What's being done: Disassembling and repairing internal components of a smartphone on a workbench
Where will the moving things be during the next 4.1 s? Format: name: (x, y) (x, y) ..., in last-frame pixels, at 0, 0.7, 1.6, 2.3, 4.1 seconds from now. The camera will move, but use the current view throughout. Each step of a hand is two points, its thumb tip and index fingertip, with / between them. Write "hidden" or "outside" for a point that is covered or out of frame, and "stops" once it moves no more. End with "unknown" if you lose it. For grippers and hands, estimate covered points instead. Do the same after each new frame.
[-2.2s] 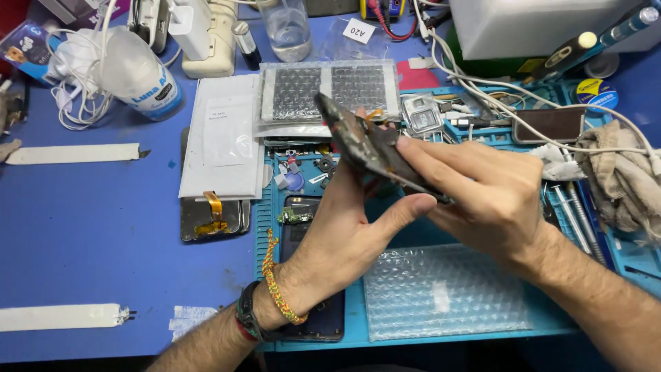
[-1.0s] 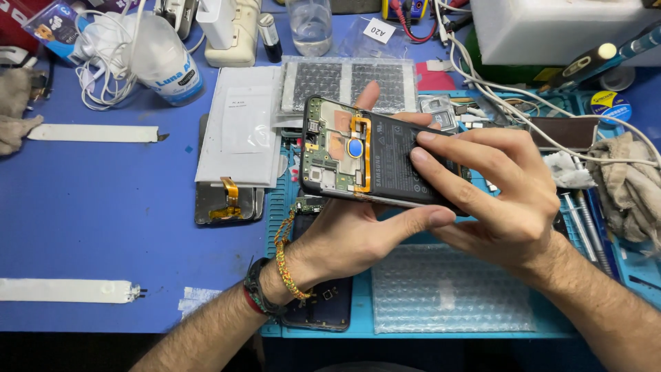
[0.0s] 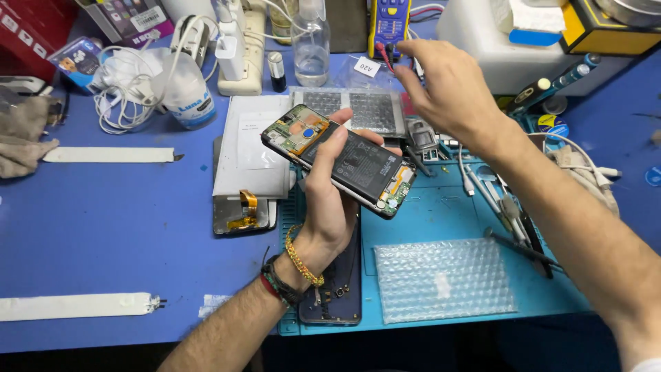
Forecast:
white charger cable: (184, 36) (184, 36) (184, 36) (184, 36) (163, 32)
left hand: (341, 133)/(351, 114) (346, 133)/(355, 114) (352, 139)/(360, 120) (354, 138)/(360, 120) (352, 137)/(358, 132)
right hand: (398, 69)/(398, 47) (366, 33)/(388, 25) (377, 27)/(389, 21) (379, 27)/(389, 27) (213, 10)/outside

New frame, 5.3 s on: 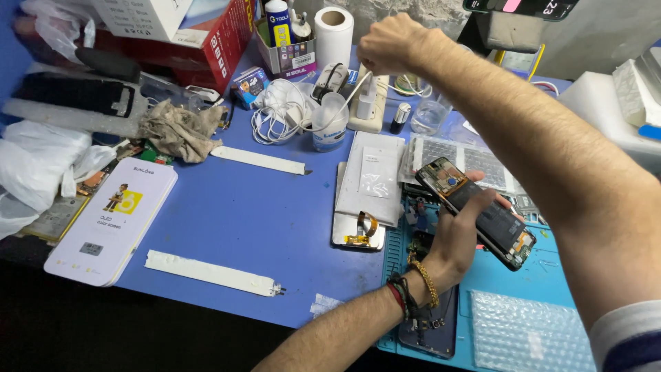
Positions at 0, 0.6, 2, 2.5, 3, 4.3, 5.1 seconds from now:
white charger cable: (354, 91) (359, 92) (359, 86) (358, 82) (362, 84) (377, 77) (363, 86)
left hand: (491, 188)/(484, 177) (494, 191)/(483, 178) (489, 198)/(496, 218) (490, 199)/(506, 208) (499, 194)/(508, 182) (502, 198)/(494, 183) (496, 197)/(467, 203)
right hand: (367, 62)/(388, 58) (392, 78)/(386, 81) (382, 99)/(385, 92) (394, 86)/(390, 76) (403, 52)/(409, 58) (394, 32)/(402, 45) (385, 35)/(384, 45)

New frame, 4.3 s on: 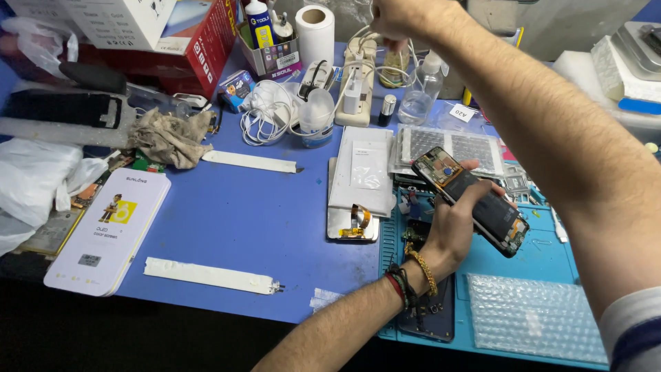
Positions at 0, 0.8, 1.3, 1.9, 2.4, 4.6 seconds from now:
opened smartphone with exposed battery: (470, 200) (465, 198) (468, 201) (470, 201) (471, 202) (468, 186)
white charger cable: (356, 70) (344, 81) (348, 77) (343, 76) (342, 76) (374, 88)
left hand: (487, 181)/(480, 168) (481, 179)/(456, 189) (485, 181)/(477, 168) (487, 181)/(484, 171) (489, 184)/(483, 171) (473, 168)/(486, 146)
right hand: (373, 25)/(382, 38) (365, 30)/(365, 40) (368, 15)/(359, 21) (350, 25)/(361, 27) (354, 45)/(361, 42) outside

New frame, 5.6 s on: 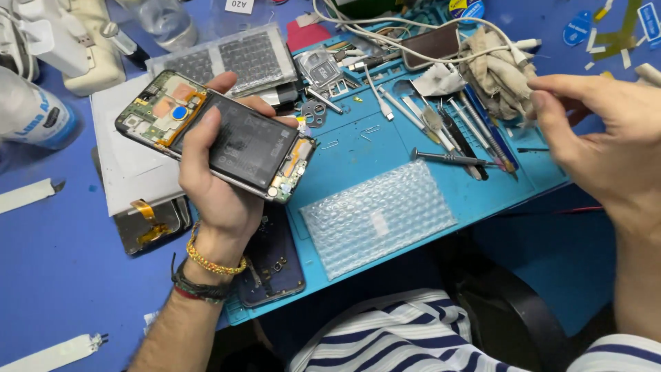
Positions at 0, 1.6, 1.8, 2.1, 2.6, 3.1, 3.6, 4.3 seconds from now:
opened smartphone with exposed battery: (217, 134) (208, 133) (195, 129) (188, 127) (206, 129) (204, 127) (203, 127) (191, 124)
small white charging connector: (530, 74) hidden (355, 28) (300, 77) (303, 127) (300, 127) stops
left hand: (215, 114)/(235, 79) (199, 106)/(211, 83) (173, 96)/(191, 84) (159, 93)/(182, 82) (190, 95)/(194, 81) (217, 103)/(191, 75) (222, 103)/(191, 75) (234, 104)/(172, 67)

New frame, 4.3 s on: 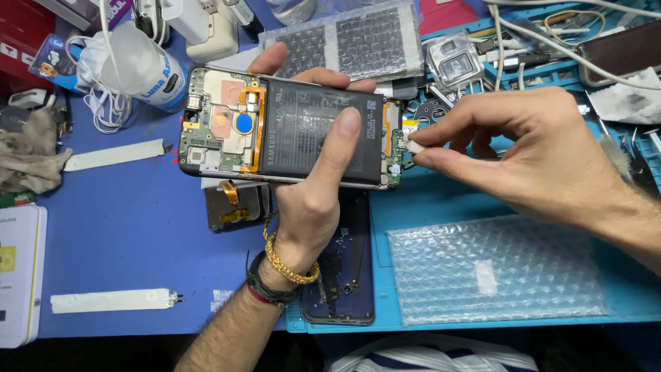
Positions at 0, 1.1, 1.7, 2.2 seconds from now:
opened smartphone with exposed battery: (291, 128) (299, 133) (298, 129) (313, 133)
left hand: (348, 112)/(285, 53) (354, 117)/(306, 80) (360, 118)/(302, 70) (364, 117)/(313, 71)
right hand: (421, 156)/(421, 144) (425, 162)/(422, 148) (421, 160)/(422, 142) (413, 187)/(404, 139)

